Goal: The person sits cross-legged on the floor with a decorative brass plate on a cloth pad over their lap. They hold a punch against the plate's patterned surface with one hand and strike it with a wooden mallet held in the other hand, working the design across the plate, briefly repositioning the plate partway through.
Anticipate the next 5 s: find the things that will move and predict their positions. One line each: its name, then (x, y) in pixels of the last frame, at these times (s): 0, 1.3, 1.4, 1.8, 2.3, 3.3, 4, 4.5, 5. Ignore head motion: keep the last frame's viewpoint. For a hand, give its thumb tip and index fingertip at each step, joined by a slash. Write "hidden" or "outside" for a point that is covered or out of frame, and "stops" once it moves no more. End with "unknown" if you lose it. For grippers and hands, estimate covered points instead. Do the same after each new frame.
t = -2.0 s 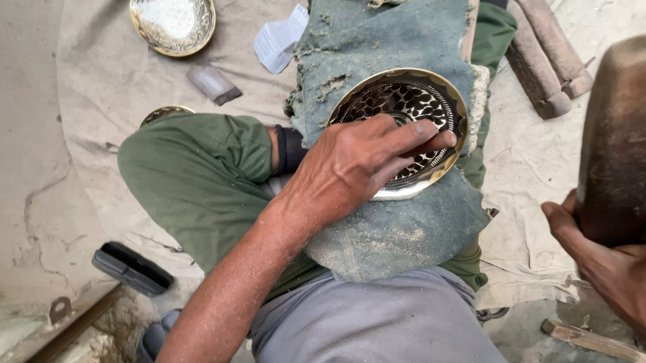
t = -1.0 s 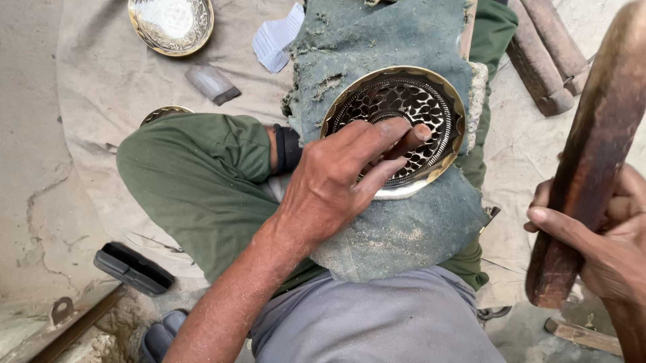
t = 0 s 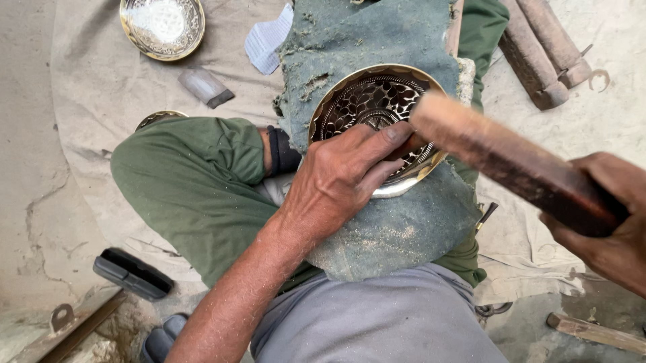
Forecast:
wooden mallet: (525, 166) (521, 170) (582, 135) (521, 171) (532, 169) (555, 163) (525, 173) (580, 151) (556, 172)
short brown punch: (409, 146) (410, 146) (418, 140) (412, 147) (417, 147) (416, 144) (417, 148) (421, 149) (423, 153)
left hand: (398, 167)/(408, 124) (399, 164)/(413, 123) (399, 164)/(414, 122) (398, 164)/(416, 126) (400, 164)/(419, 126) (400, 171)/(412, 126) (402, 170)/(418, 128) (404, 172)/(422, 130) (408, 170)/(430, 136)
right hand: (539, 216)/(559, 194) (542, 219)/(562, 202) (542, 215)/(561, 198) (554, 223)/(567, 201) (538, 228)/(562, 208) (556, 221)/(580, 205) (539, 228)/(552, 218) (539, 222)/(559, 205) (530, 225)/(550, 203)

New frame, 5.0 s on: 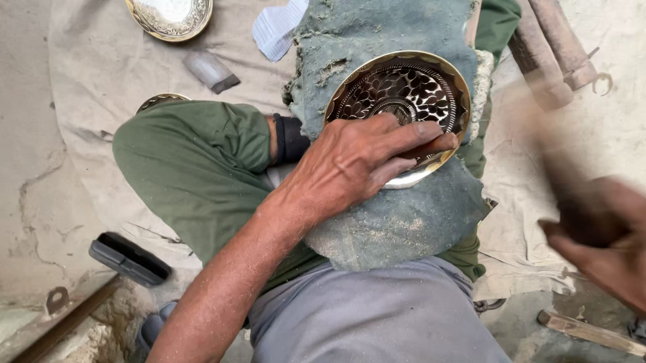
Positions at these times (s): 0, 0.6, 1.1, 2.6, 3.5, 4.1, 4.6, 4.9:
wooden mallet: (560, 171) (479, 213) (472, 209) (463, 265) (463, 265) (463, 265) (463, 265) (465, 244)
short brown punch: (432, 147) (313, 117) (312, 133) (319, 164) (409, 227) (357, 238) (380, 241) (363, 144)
large black-patterned brass plate: (397, 118) (397, 118) (384, 126) (383, 125) (384, 125) (398, 126) (403, 121) (403, 121)
thin pale cord: hidden hidden hidden (442, 157) (338, 200) (296, 147) stops
left hand: (415, 164)/(440, 130) (333, 112)/(318, 91) (332, 127)/(316, 133) (353, 173)/(330, 151) (410, 225)/(401, 214) (347, 235)/(358, 206) (368, 248)/(371, 225) (383, 171)/(370, 119)
right hand: (530, 223)/(551, 203) (449, 226)/(452, 217) (444, 214)/(446, 207) (450, 156)/(449, 141) (414, 136)/(413, 119) (427, 160)/(432, 158) (484, 181)/(485, 160) (444, 247)/(468, 192)

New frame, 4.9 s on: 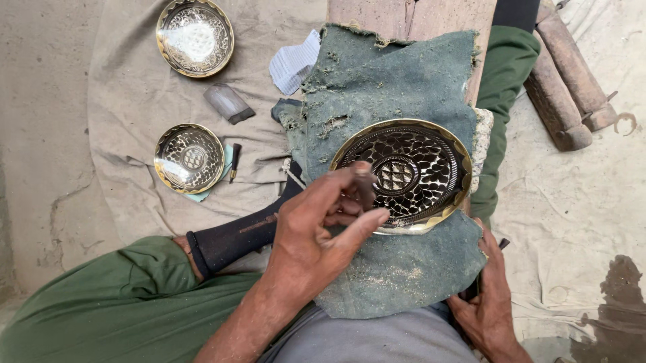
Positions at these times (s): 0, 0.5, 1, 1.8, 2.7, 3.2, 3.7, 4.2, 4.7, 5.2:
wooden mallet: (469, 287) (538, 228) (610, 175) (610, 142) (618, 151) (613, 152) (567, 172) outside (583, 152) (567, 169)
short brown punch: (364, 188) (387, 161) (415, 177) (423, 173) (430, 173) (432, 171) (433, 171) (432, 169) (431, 165) (430, 172)
left hand: (383, 215)/(372, 163) (402, 191)/(393, 153) (417, 195)/(418, 162) (417, 189)/(421, 155) (418, 189)/(427, 153) (419, 187)/(427, 153) (420, 187)/(427, 152) (419, 187)/(426, 155) (420, 184)/(425, 149) (421, 186)/(429, 150)
right hand: (451, 284)/(477, 230) (501, 262)/(505, 218) (551, 247)/(580, 211) (595, 201)/(637, 169) (597, 205)/(635, 173) (598, 206)/(634, 174) (599, 207)/(632, 176) (595, 210)/(629, 182) (609, 204)/(641, 174) (608, 204)/(638, 175)

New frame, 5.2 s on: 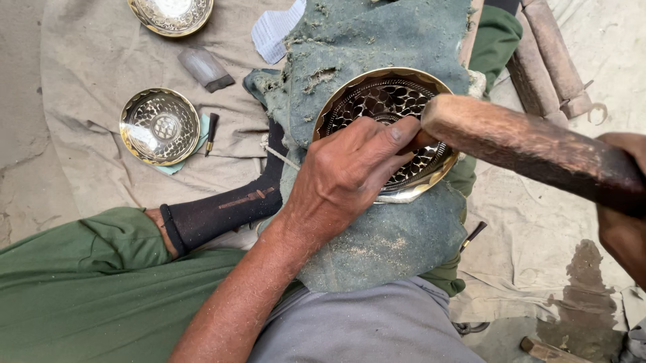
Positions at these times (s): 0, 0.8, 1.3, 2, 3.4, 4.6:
wooden mallet: (545, 151) (613, 106) (583, 136) (587, 144) (544, 154) (500, 130)
short brown punch: (418, 142) (425, 137) (424, 140) (426, 136) (425, 137) (375, 153)
left hand: (407, 158)/(418, 118) (405, 158)/(419, 116) (405, 160)/(418, 120) (405, 157)/(417, 116) (406, 152)/(421, 117) (383, 167)/(369, 137)
right hand: (579, 188)/(607, 161) (576, 193)/(600, 167) (578, 190)/(601, 164) (581, 193)/(602, 168) (588, 194)/(595, 160) (550, 136)/(548, 104)

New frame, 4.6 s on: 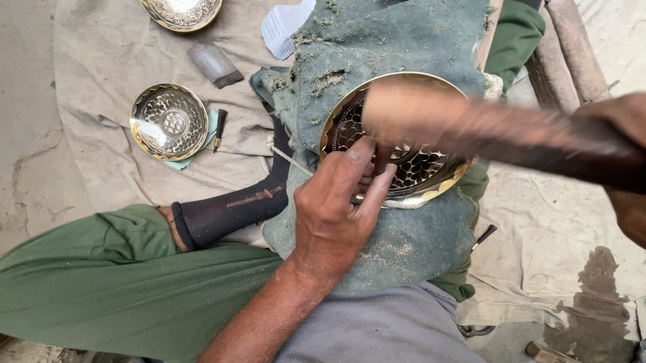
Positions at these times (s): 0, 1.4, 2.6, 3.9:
wooden mallet: (515, 133) (525, 135) (550, 138) (576, 117)
short brown punch: (383, 156) (389, 151) (407, 150) (400, 154)
left hand: (391, 170)/(377, 140) (393, 169)/(384, 130) (398, 175)/(404, 133) (397, 176)/(398, 137)
right hand: (568, 141)/(568, 108) (581, 150)/(582, 116) (590, 190)/(579, 161) (569, 191)/(592, 196)

